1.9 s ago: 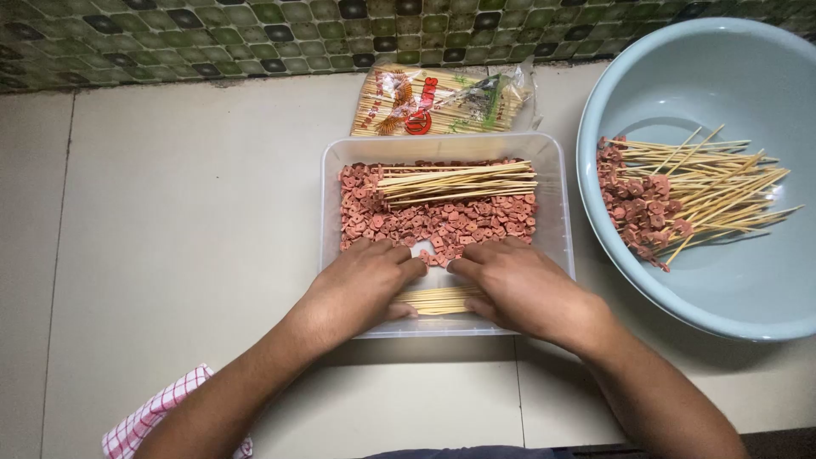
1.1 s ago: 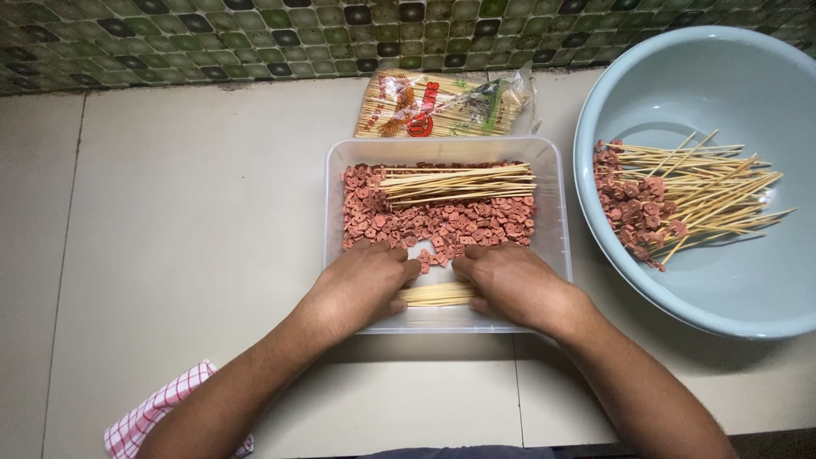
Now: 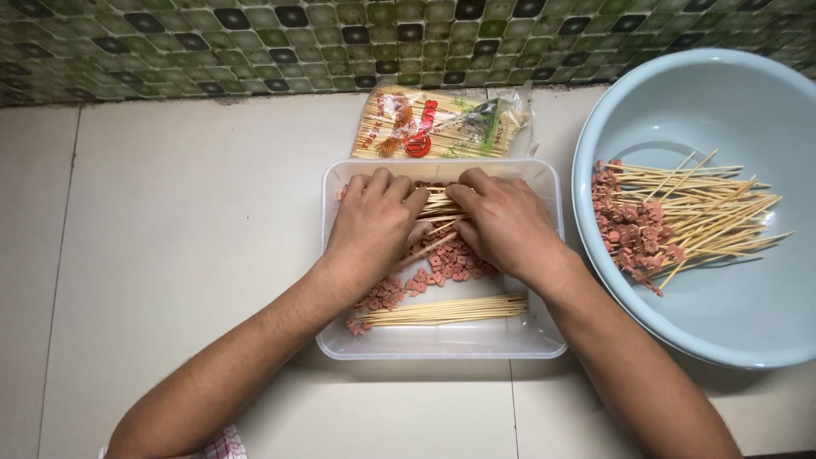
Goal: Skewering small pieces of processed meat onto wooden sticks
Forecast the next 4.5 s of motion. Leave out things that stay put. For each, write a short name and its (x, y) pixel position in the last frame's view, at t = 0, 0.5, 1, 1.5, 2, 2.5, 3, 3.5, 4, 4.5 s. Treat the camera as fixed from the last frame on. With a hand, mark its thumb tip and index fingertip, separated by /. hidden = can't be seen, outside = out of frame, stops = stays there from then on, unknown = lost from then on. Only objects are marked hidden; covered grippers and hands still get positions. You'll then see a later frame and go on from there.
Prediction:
small bunch of meat-tipped skewers: (437, 208) (440, 210) (445, 209) (441, 213) (446, 212) (444, 215) (440, 218) (491, 280) (625, 302) (726, 263)
left hand: (423, 229)/(424, 199) (426, 252)/(427, 201) (417, 233)/(420, 208) (424, 253)/(426, 204) (413, 234)/(421, 210) (414, 227)/(417, 215) (403, 226)/(405, 220) (471, 293)/(453, 275) (593, 302)/(571, 291) (686, 262)/(681, 259)
right hand: (461, 227)/(450, 197) (460, 221)/(459, 203) (476, 256)/(470, 245) (469, 222)/(463, 205) (465, 217)/(469, 206) (468, 214)/(465, 206) (459, 233)/(464, 220) (518, 292)/(512, 273) (682, 299)/(656, 293) (788, 266)/(754, 256)

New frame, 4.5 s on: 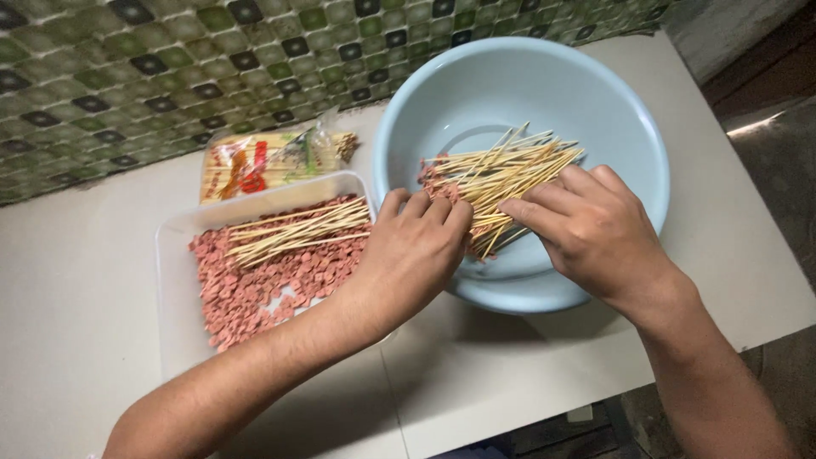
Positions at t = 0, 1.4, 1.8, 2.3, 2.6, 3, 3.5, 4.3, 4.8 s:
small bunch of meat-tipped skewers: (490, 219) (508, 180) (495, 187) hidden hidden hidden hidden hidden hidden
left hand: (464, 227)/(456, 226) (476, 220)/(488, 189) (466, 235)/(476, 186) (326, 275)/(316, 244) (264, 298)/(243, 276) (252, 278)/(236, 258) (272, 258)/(265, 242) (261, 251)/(262, 243) (244, 256)/(251, 245)
right hand: (537, 208)/(507, 207) (537, 170)/(528, 172) (525, 169)/(518, 169) (356, 234)/(337, 224) (273, 264)/(255, 254) (252, 253)/(244, 241) (290, 245)/(279, 232) (302, 244)/(303, 236) (295, 241)/(299, 239)

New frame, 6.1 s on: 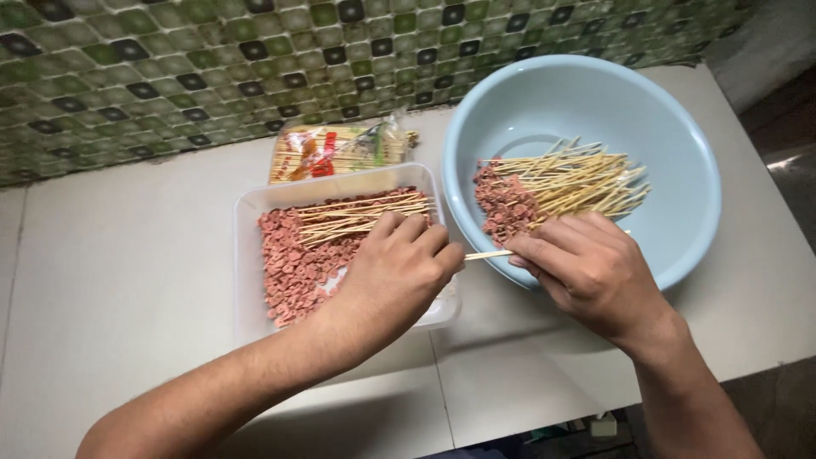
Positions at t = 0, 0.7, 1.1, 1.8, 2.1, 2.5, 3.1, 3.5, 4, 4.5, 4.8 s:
small bunch of meat-tipped skewers: (487, 255) (560, 218) (582, 189) (572, 183) (570, 186) hidden hidden hidden hidden hidden hidden
left hand: (447, 263)/(441, 263) (521, 222)/(520, 221) (539, 194)/(552, 184) (544, 194)/(550, 190) (539, 199)/(545, 192) (495, 199)/(500, 182) (345, 257)/(329, 242) (317, 259)/(301, 246) (329, 246)/(324, 231) (332, 235)/(334, 230) (330, 236)/(334, 231)
right hand: (513, 255)/(509, 250) (599, 205)/(585, 202) (620, 174)/(603, 174) (593, 181)/(590, 178) (593, 187)/(591, 176) (543, 184)/(537, 172) (362, 244)/(355, 231) (321, 242)/(315, 233) (362, 235)/(349, 220) (373, 243)/(362, 227) (373, 243)/(366, 227)

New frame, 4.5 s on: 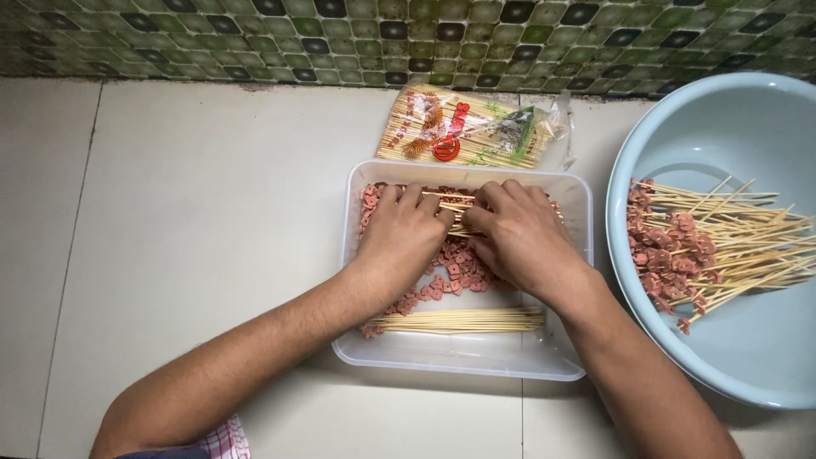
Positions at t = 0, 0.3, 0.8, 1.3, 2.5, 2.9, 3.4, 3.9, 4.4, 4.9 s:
small bunch of meat-tipped skewers: (458, 224) (459, 225) (460, 226) (453, 224) (694, 316) (763, 310) (794, 268) (771, 251) (766, 253) hidden
left hand: (439, 228)/(442, 222) (435, 226)/(440, 222) (438, 234)/(438, 227) (428, 234)/(429, 229) (647, 314)/(652, 308) (711, 297)/(706, 300) (743, 272)/(755, 263) (744, 259)/(764, 249) (737, 265)/(752, 258) (702, 287)/(743, 264)
right hand: (481, 247)/(474, 227) (480, 246)/(478, 227) (480, 233)/(486, 229) (481, 236)/(478, 229) (721, 329)/(717, 321) (796, 320)/(780, 305) outside/(809, 261) (780, 250)/(777, 248) (773, 263)/(774, 243) (784, 281)/(788, 261)

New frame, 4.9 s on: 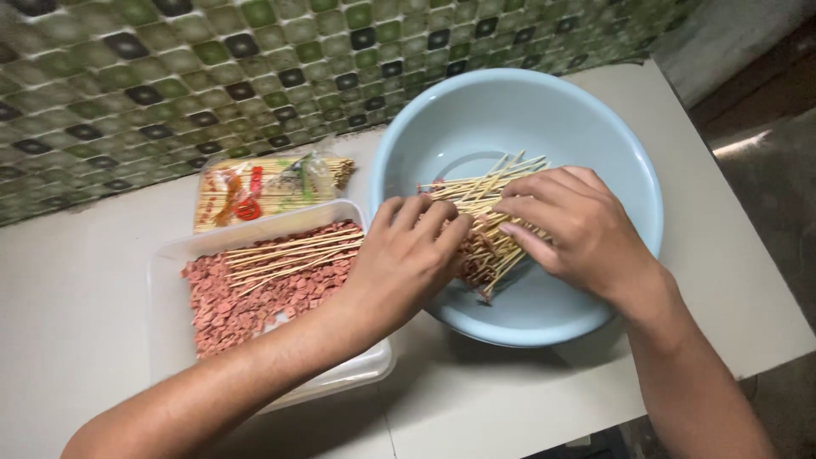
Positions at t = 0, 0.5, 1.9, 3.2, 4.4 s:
small bunch of meat-tipped skewers: hidden hidden (283, 262) (294, 278) (324, 314)
left hand: (454, 255)/(463, 227) (315, 293)/(307, 268) (266, 280)/(269, 267) (261, 286)/(268, 278) (313, 330)/(307, 318)
right hand: (505, 229)/(497, 212) (357, 291)/(349, 280) (308, 270)/(295, 261) (312, 276)/(320, 266) (343, 319)/(337, 311)

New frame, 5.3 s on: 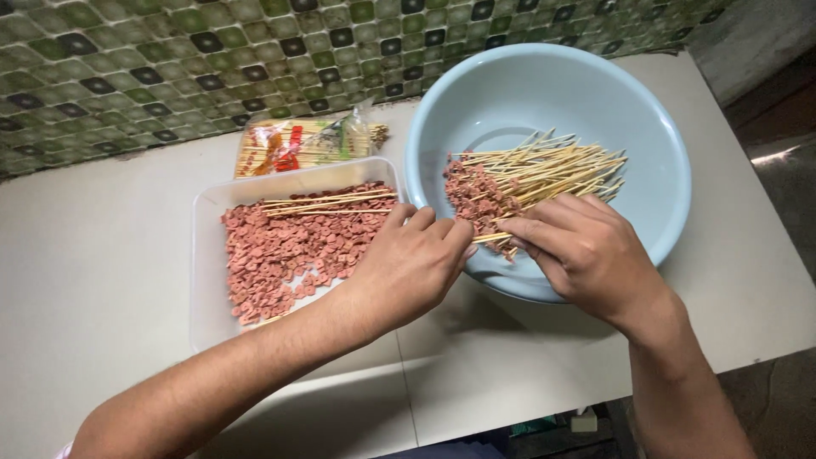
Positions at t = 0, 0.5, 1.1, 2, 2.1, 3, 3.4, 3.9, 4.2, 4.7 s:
small bunch of meat-tipped skewers: (491, 237) (550, 192) (563, 174) (551, 180) (551, 180) hidden hidden hidden hidden hidden
small bunch of meat-tipped skewers: (328, 204) (328, 204) (328, 204) (328, 204) (328, 204) (328, 204) (328, 204) (328, 204) (328, 204) (323, 224)
left hand: (468, 252)/(457, 244) (504, 207)/(515, 196) (517, 189)/(542, 164) (520, 198)/(533, 171) (522, 196)/(529, 170) (324, 254)/(326, 222) (293, 253)/(286, 227) (292, 240)/(281, 202) (299, 237)/(298, 203) (296, 235)/(294, 221)
right hand: (513, 238)/(507, 232) (586, 184)/(566, 180) (590, 170)/(568, 160) (580, 176)/(568, 165) (577, 175)/(566, 162) (346, 241)/(340, 230) (300, 241)/(292, 228) (294, 219)/(288, 207) (313, 225)/(308, 212) (342, 236)/(327, 209)

